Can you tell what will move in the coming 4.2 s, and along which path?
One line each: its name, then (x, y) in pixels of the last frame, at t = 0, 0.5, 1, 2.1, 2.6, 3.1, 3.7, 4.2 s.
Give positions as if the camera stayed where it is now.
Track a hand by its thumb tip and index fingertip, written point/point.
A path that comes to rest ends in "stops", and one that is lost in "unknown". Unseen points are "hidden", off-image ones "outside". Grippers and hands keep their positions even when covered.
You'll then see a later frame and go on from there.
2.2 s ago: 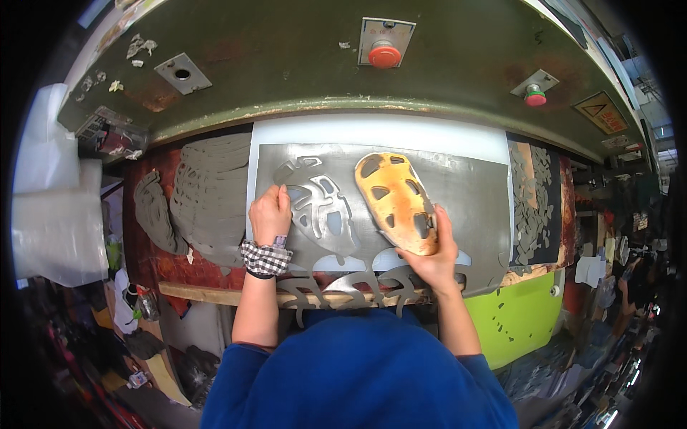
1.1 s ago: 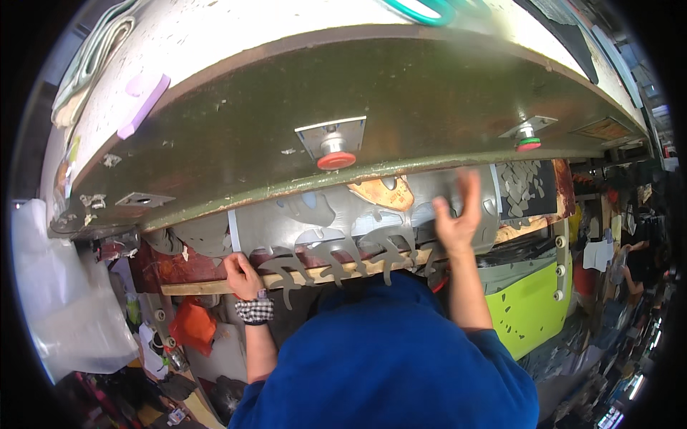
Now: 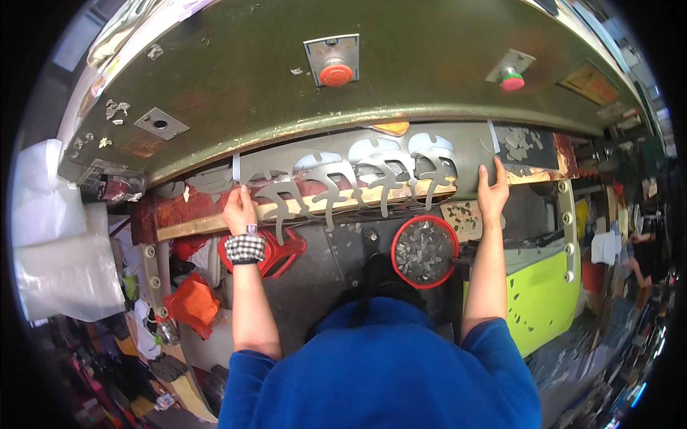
yellow metal cutting die: (391, 129) (373, 178) (494, 202) (535, 280) stops
large gray sheet with cutouts: (365, 177) (374, 207) (378, 258) (371, 279) stops
gray cut-out shoe upper: hidden hidden (390, 247) (248, 157) (299, 286) (289, 271) (208, 216) (264, 248)
gray cut-out shoe upper: (314, 197) (314, 197) (314, 197) (314, 197) (316, 265) (307, 233) (231, 166) (287, 206)
red sliding tray with white cutting board: (360, 166) (363, 197) (355, 218) stops
left hand: (243, 186)/(247, 192) (257, 230)/(241, 217) (333, 254)/(327, 231) (154, 160)/(181, 148) (339, 331)/(352, 318) (271, 273)/(291, 274) (160, 206)/(185, 203) (274, 279)/(256, 242)
right hand: (482, 166)/(494, 158) (377, 222)/(399, 176) (495, 238)/(510, 211) (390, 301)/(399, 274) (392, 301)/(404, 272) (395, 300)/(406, 272) (390, 295)/(394, 275) (286, 265)/(290, 263)

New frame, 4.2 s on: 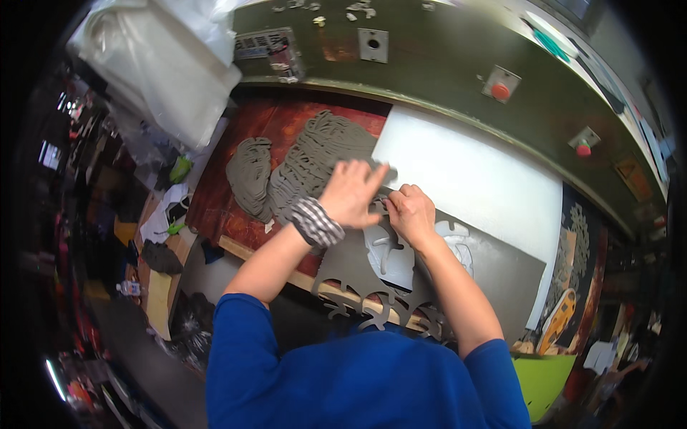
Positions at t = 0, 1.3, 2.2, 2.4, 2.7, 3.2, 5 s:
large gray sheet with cutouts: (429, 268) (429, 268) (429, 268) (429, 268) (429, 268) (427, 267) (424, 428)
gray cut-out shoe upper: (376, 182) (350, 213) (227, 144) (204, 151) (202, 191) (233, 217) (233, 217)
gray cut-out shoe upper: (376, 184) (359, 217) (236, 151) (214, 158) (206, 193) (233, 217) (233, 217)
left hand: (372, 208)/(384, 166) (356, 236)/(343, 188) (201, 123)/(213, 121) (181, 136)/(188, 134) (207, 193)/(206, 180) (342, 273)/(333, 265) (404, 398)/(393, 395)
right hand: (386, 204)/(392, 203) (477, 286)/(479, 301) (478, 275)/(477, 288) (475, 270)/(475, 284) (469, 266)/(470, 280) (424, 278)/(427, 276) outside

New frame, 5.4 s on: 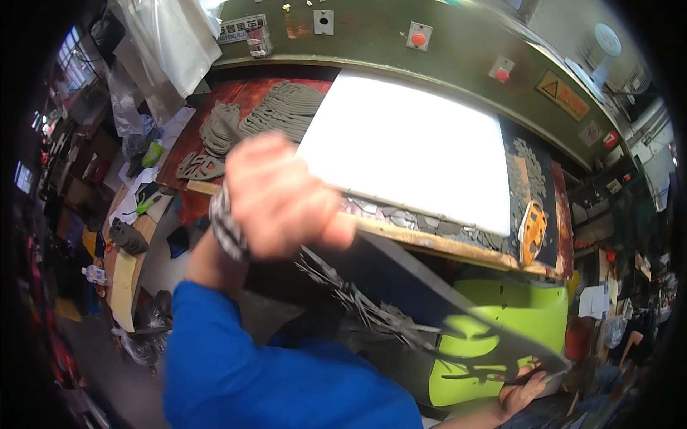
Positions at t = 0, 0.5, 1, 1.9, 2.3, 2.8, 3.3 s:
yellow metal cutting die: (531, 233) (531, 233) (531, 233) (543, 240) (533, 239) (386, 134) (343, 129)
large gray sheet with cutouts: (435, 316) (394, 202) (396, 196) (403, 194) stops
left hand: (358, 225)/(317, 196) (320, 167)/(323, 141) (309, 183)/(307, 156) (292, 173)/(294, 153) (300, 177)/(302, 153) (320, 179)/(315, 153) (342, 177)/(323, 141)
right hand: (543, 372)/(540, 360) (509, 214)/(506, 222) (503, 183)/(512, 185) (550, 269)/(538, 247) (546, 262)/(529, 245) (391, 177)/(413, 152) (377, 167)/(393, 146)

